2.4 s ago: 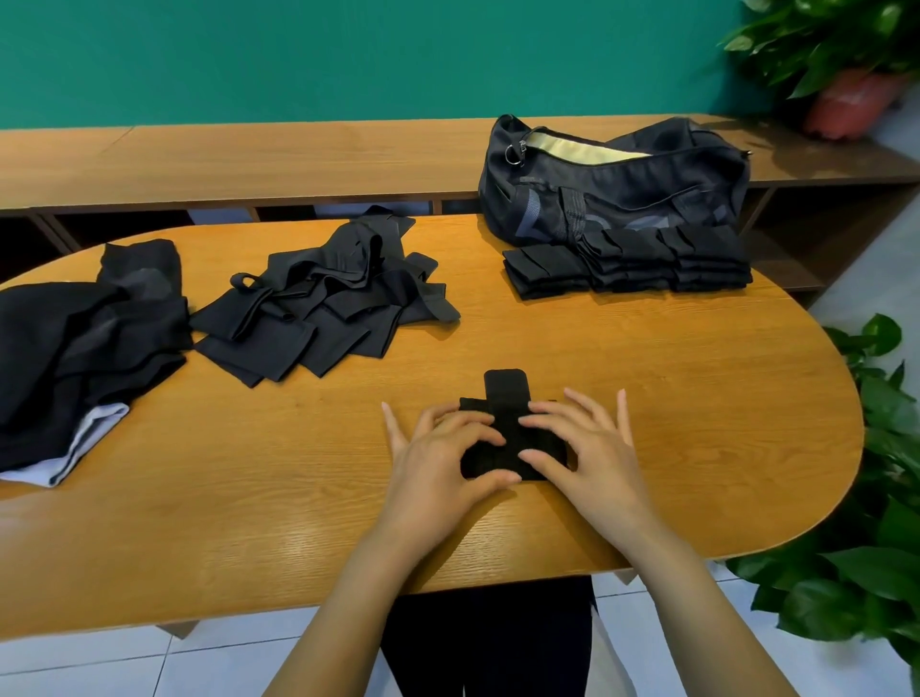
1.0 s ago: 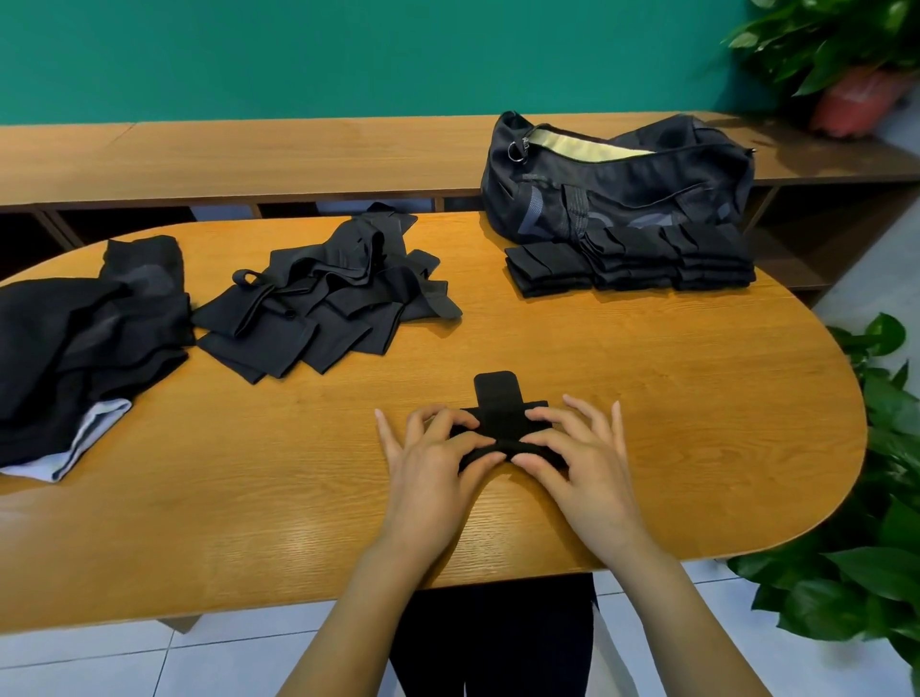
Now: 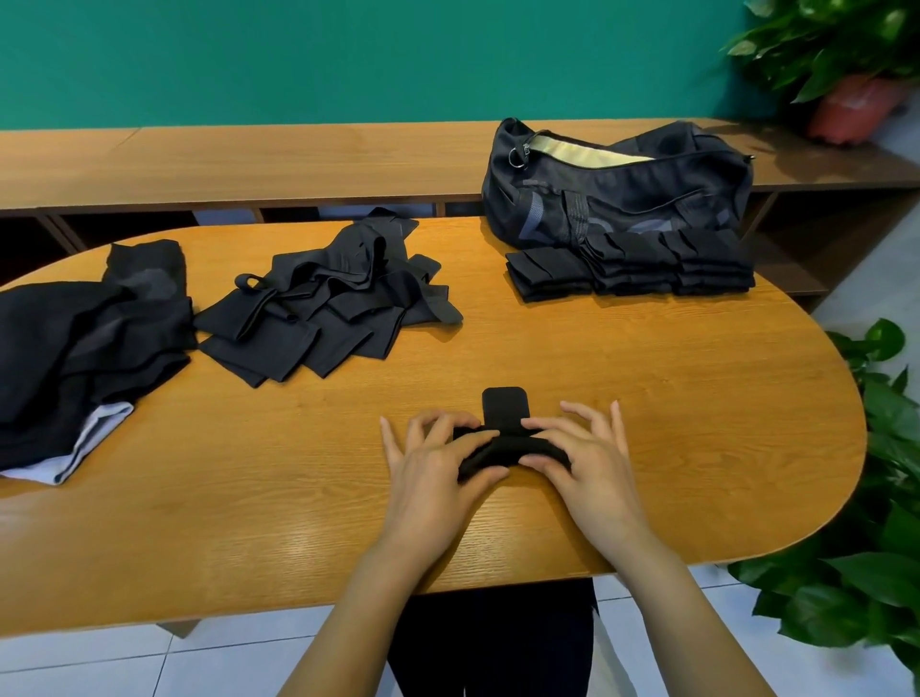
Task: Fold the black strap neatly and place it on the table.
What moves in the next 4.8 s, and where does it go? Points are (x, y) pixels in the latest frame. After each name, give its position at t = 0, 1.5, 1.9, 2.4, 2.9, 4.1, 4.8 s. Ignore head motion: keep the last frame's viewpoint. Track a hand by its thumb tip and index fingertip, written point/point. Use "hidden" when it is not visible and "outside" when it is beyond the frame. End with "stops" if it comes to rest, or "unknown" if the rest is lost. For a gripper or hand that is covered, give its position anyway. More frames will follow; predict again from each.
black wrist strap: (509, 443) (501, 398) (505, 358) (544, 247) (548, 252) stops
black wrist strap: (336, 342) (336, 342) (336, 342) (336, 342) (336, 342) (334, 356) (435, 408)
left hand: (506, 461)/(499, 429) (492, 426)/(487, 382) (491, 368)/(486, 350) (506, 254)/(491, 246) (529, 274)/(530, 255) (323, 332)/(313, 292) (370, 315)/(370, 285)
right hand: (523, 451)/(517, 433) (534, 407)/(546, 361) (501, 416)/(508, 391) (544, 275)/(556, 243) (540, 285)/(550, 258) (340, 331)/(347, 299) (424, 349)/(429, 314)

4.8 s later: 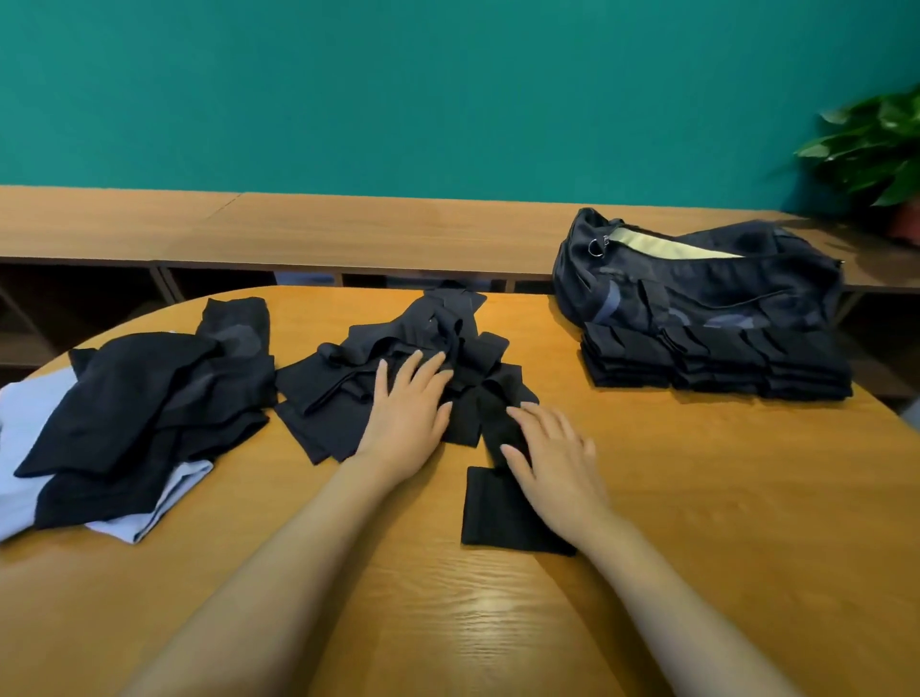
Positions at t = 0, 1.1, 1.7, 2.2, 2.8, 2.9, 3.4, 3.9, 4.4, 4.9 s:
black wrist strap: (510, 503) (569, 534) (586, 546) (576, 543) (576, 580) (579, 593) (579, 601) (575, 596) (575, 594) (572, 585)
left hand: (449, 395)/(449, 363) (526, 377)/(513, 365) (529, 398)/(523, 381) (526, 426)/(535, 391) (543, 632)/(545, 564) (556, 648)/(558, 583) (549, 645)/(550, 625) (569, 631)/(553, 624) (563, 604)/(547, 583) (561, 592)/(547, 587)
right hand: (504, 439)/(508, 400) (568, 509)/(569, 458) (587, 521)/(585, 466) (565, 517)/(582, 442) (596, 607)/(589, 543) (601, 629)/(589, 557) (608, 645)/(588, 635) (597, 640)/(591, 620) (592, 597)/(602, 581) (604, 610)/(598, 591)

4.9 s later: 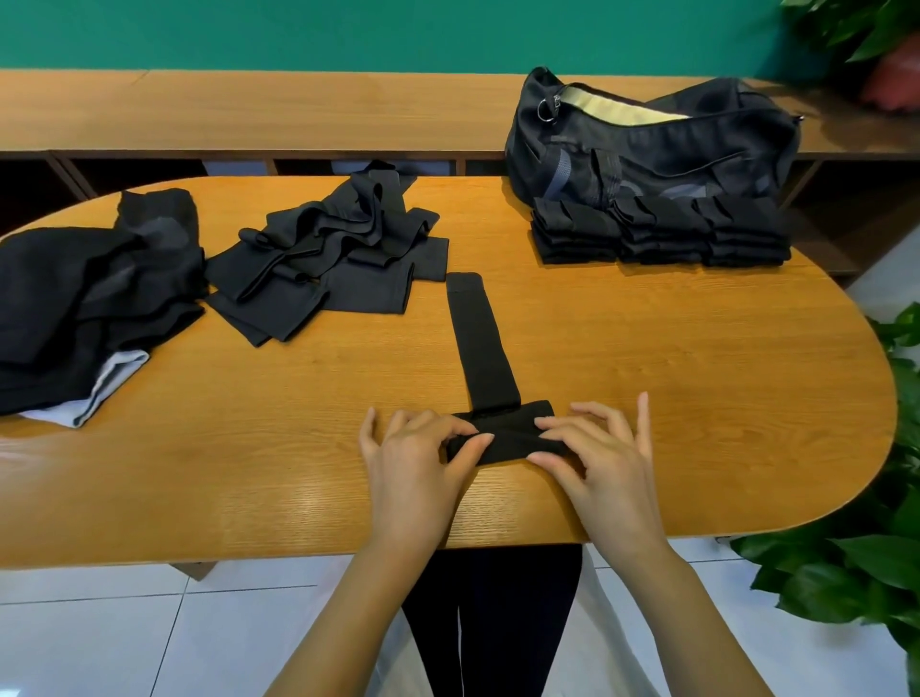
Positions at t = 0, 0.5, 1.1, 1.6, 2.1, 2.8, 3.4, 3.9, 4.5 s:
black wrist strap: (503, 430) (505, 425) (502, 411) (509, 392) (504, 402) (500, 403) (498, 410) (499, 419) (504, 423)
left hand: (491, 434)/(481, 435) (484, 436)/(467, 437) (480, 412)/(457, 431) (467, 407)/(456, 407) (479, 412)/(461, 370) (490, 427)/(496, 413) (505, 432)/(495, 420) (500, 431)/(491, 425) (496, 428)/(488, 415)
right hand: (530, 447)/(530, 436) (528, 425)/(543, 414) (529, 436)/(536, 420) (531, 403)/(557, 381) (524, 405)/(550, 364) (513, 441)/(509, 418) (523, 428)/(513, 426) (520, 430)/(512, 424) (509, 444)/(513, 414)

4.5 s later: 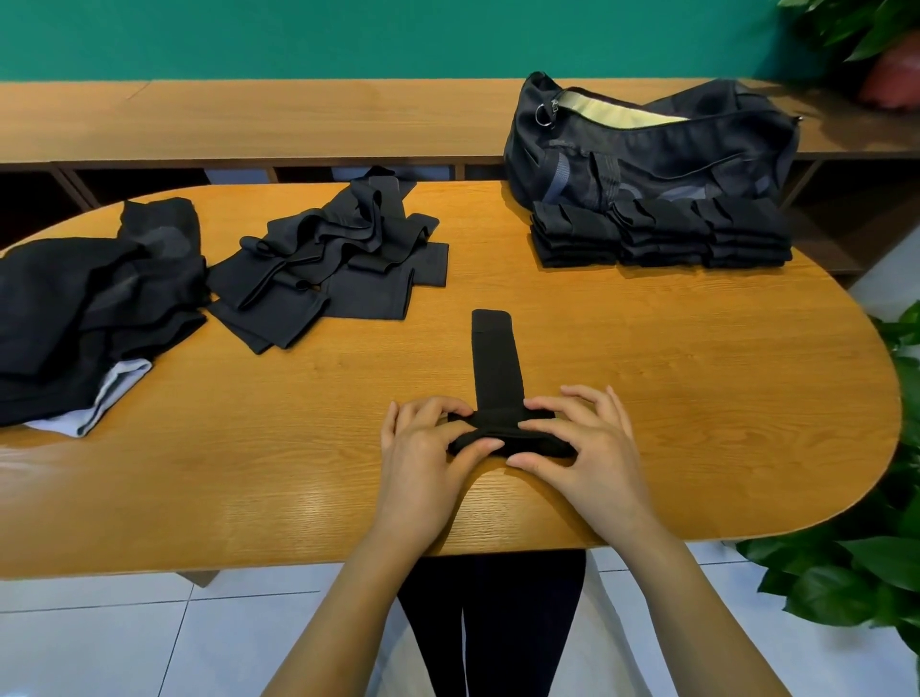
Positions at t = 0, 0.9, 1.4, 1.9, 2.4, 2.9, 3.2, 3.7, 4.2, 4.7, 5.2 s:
left hand: (497, 434)/(488, 420) (493, 430)/(485, 415) (500, 439)/(491, 421) (491, 431)/(476, 431) (503, 446)/(481, 415) (501, 442)/(491, 435) (507, 456)/(500, 430) (505, 452)/(497, 430) (503, 441)/(492, 428) (499, 435)/(491, 423) (493, 429)/(488, 419)
right hand: (509, 450)/(514, 419) (513, 448)/(518, 423) (518, 444)/(519, 425) (522, 434)/(533, 432) (522, 431)/(511, 394) (515, 451)/(506, 425) (525, 436)/(511, 430) (524, 439)/(514, 429) (517, 444)/(511, 426) (513, 449)/(512, 419) (528, 431)/(528, 420)

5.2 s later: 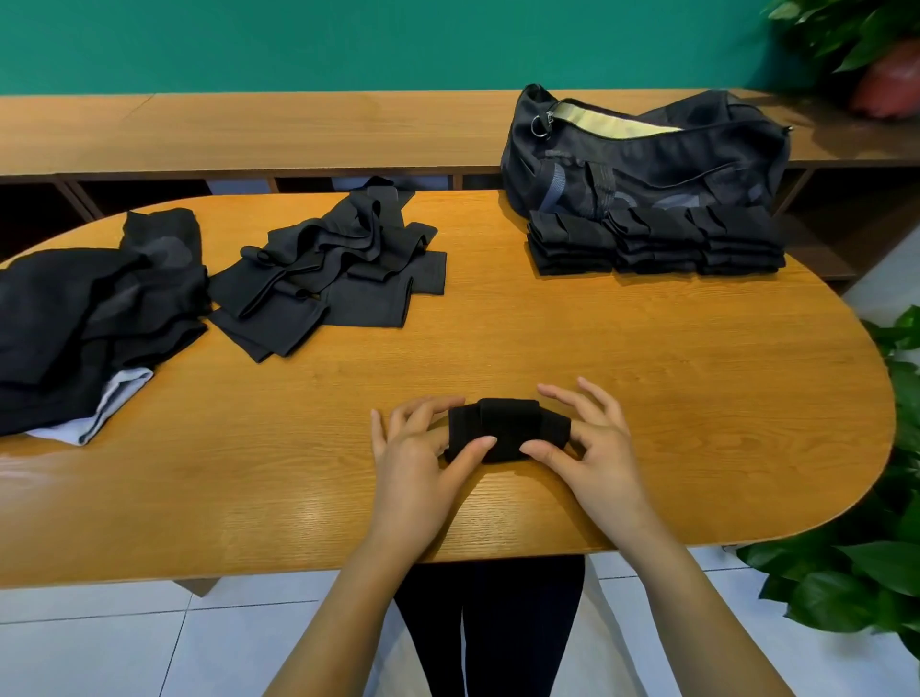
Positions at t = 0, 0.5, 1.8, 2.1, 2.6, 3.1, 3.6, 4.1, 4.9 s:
black wrist strap: (507, 430) (503, 426) (501, 403) (499, 360) (549, 300) (566, 224) stops
black wrist strap: (367, 303) (367, 303) (367, 303) (367, 303) (367, 303) (367, 303) (367, 303) (367, 303) (430, 332)
left hand: (490, 435)/(486, 426) (485, 424)/(472, 427) (493, 432)/(481, 387) (486, 379)/(477, 356) (488, 332)/(475, 313) (473, 329)/(467, 310) (468, 327)/(469, 310) (370, 321)/(359, 297) (396, 286)/(396, 263)
right hand: (525, 437)/(525, 426) (523, 425)/(544, 432) (527, 424)/(511, 375) (509, 419)/(505, 416) (551, 333)/(556, 318) (566, 245)/(574, 248) (539, 249)/(546, 216) (392, 319)/(384, 277) (415, 315)/(423, 277)

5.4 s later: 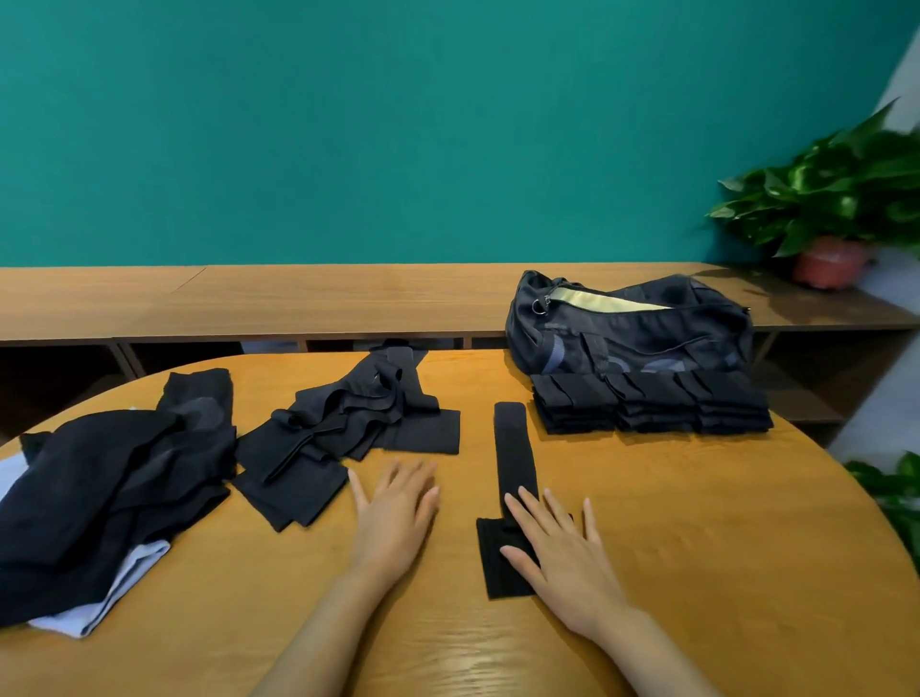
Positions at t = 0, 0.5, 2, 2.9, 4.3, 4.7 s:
black wrist strap: (512, 543) (533, 592) (527, 604) (530, 615) (529, 597) (526, 602)
left hand: (433, 480)/(434, 453) (512, 635)/(504, 566) (523, 645)/(518, 626) (504, 623)/(500, 598) (497, 617)/(472, 556) (523, 651)/(517, 609)
right hand: (512, 546)/(506, 488) (553, 609)/(554, 538) (550, 638)/(544, 626) (557, 627)/(562, 593) (563, 617)/(591, 584) (548, 650)/(533, 594)

